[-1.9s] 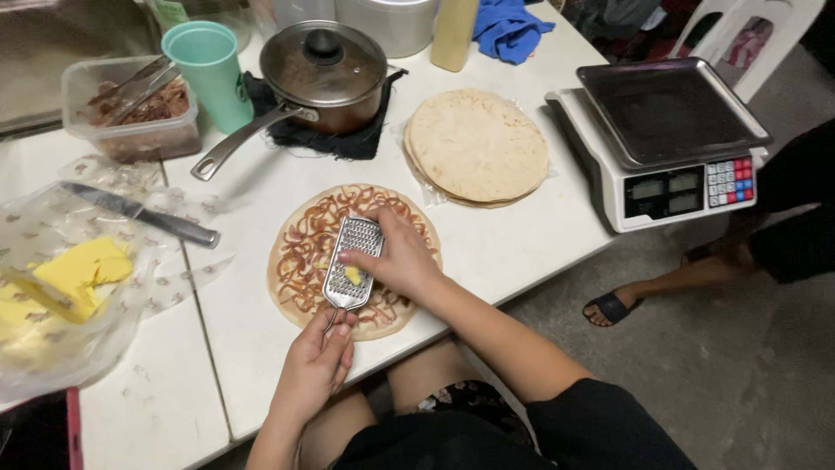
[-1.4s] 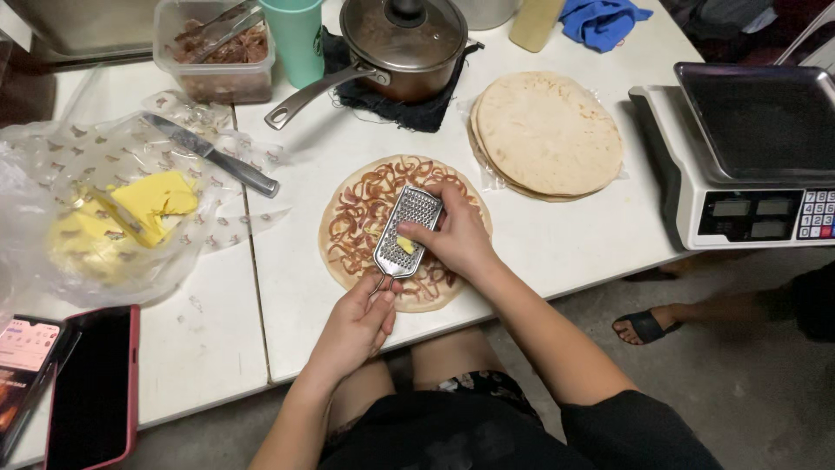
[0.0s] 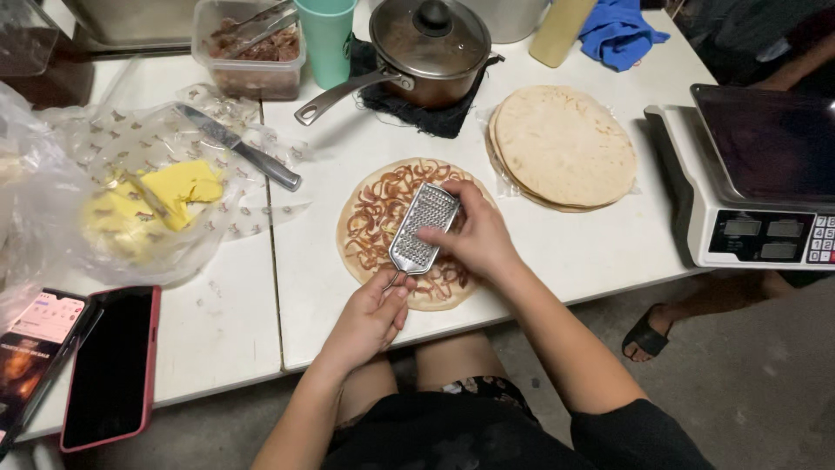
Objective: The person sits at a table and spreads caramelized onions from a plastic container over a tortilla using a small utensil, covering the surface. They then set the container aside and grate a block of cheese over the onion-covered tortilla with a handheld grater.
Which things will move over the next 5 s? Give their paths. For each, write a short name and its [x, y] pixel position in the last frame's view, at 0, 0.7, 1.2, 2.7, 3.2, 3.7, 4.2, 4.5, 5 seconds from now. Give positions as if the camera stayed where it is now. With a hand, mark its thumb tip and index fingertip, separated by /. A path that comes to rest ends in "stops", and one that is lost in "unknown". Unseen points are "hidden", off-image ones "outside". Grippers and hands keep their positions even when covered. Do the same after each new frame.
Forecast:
small metal handheld grater: [424, 228] [407, 206] [423, 218] [412, 227] [427, 229] [423, 226] [416, 228] stops
yellow cheese chunk: hidden hidden hidden [382, 170] [431, 237] [425, 234] [420, 233] [417, 232] [412, 232]
left hand: [405, 289]/[415, 286] [381, 286]/[392, 279] [389, 293]/[390, 304] [389, 289]/[401, 284] [408, 294]/[420, 285] [407, 290]/[418, 284] [402, 289]/[411, 284] stops
right hand: [425, 227]/[445, 188] [235, 205]/[238, 190] [175, 199]/[191, 176] [387, 163]/[381, 149] [437, 228]/[435, 204] [432, 221]/[441, 193] [428, 195]/[435, 199] [424, 220]/[434, 194] [408, 212]/[428, 194]

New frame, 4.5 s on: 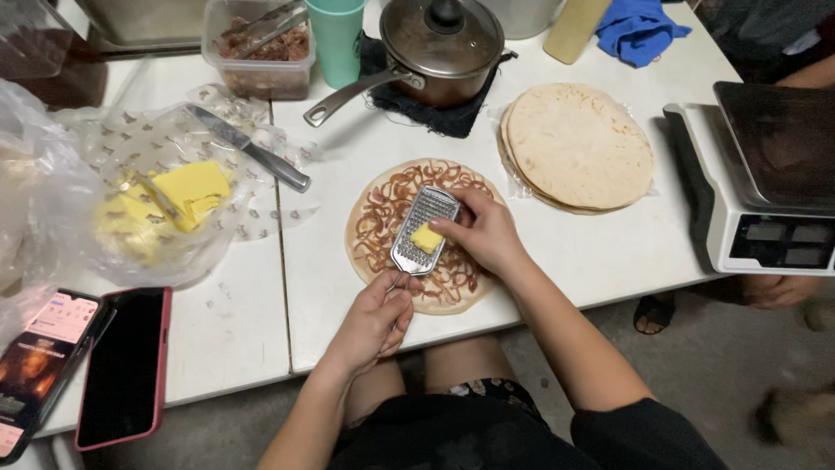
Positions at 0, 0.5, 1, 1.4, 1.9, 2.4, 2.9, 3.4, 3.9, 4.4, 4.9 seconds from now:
right hand: [434, 225]/[445, 198] [417, 218]/[439, 199] [426, 230]/[441, 194] [429, 189]/[435, 193] [420, 193]/[431, 194] [424, 190]/[435, 195] [420, 213]/[426, 190] [444, 226]/[446, 196] [444, 216]/[449, 198] [445, 183]/[452, 186] [426, 213]/[445, 201]

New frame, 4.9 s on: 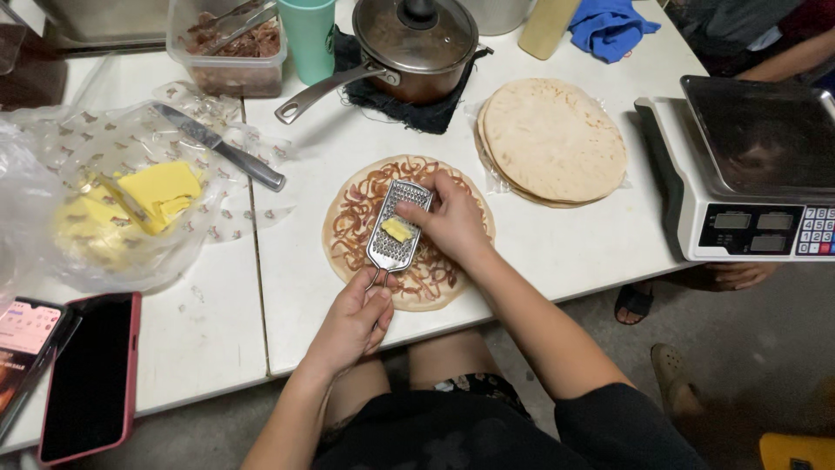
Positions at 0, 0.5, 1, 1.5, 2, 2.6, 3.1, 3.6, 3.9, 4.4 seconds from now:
yellow cheese chunk: [397, 228] [401, 222] [392, 224] [390, 232] [395, 237] [400, 246] [401, 238] stops
right hand: [399, 208]/[419, 196] [418, 222]/[432, 182] [417, 179]/[414, 186] [371, 219]/[401, 181] [388, 222]/[410, 186] [388, 232]/[415, 183] [403, 226]/[415, 187] [394, 225]/[413, 199] [397, 195]/[414, 190] [404, 195]/[411, 182]

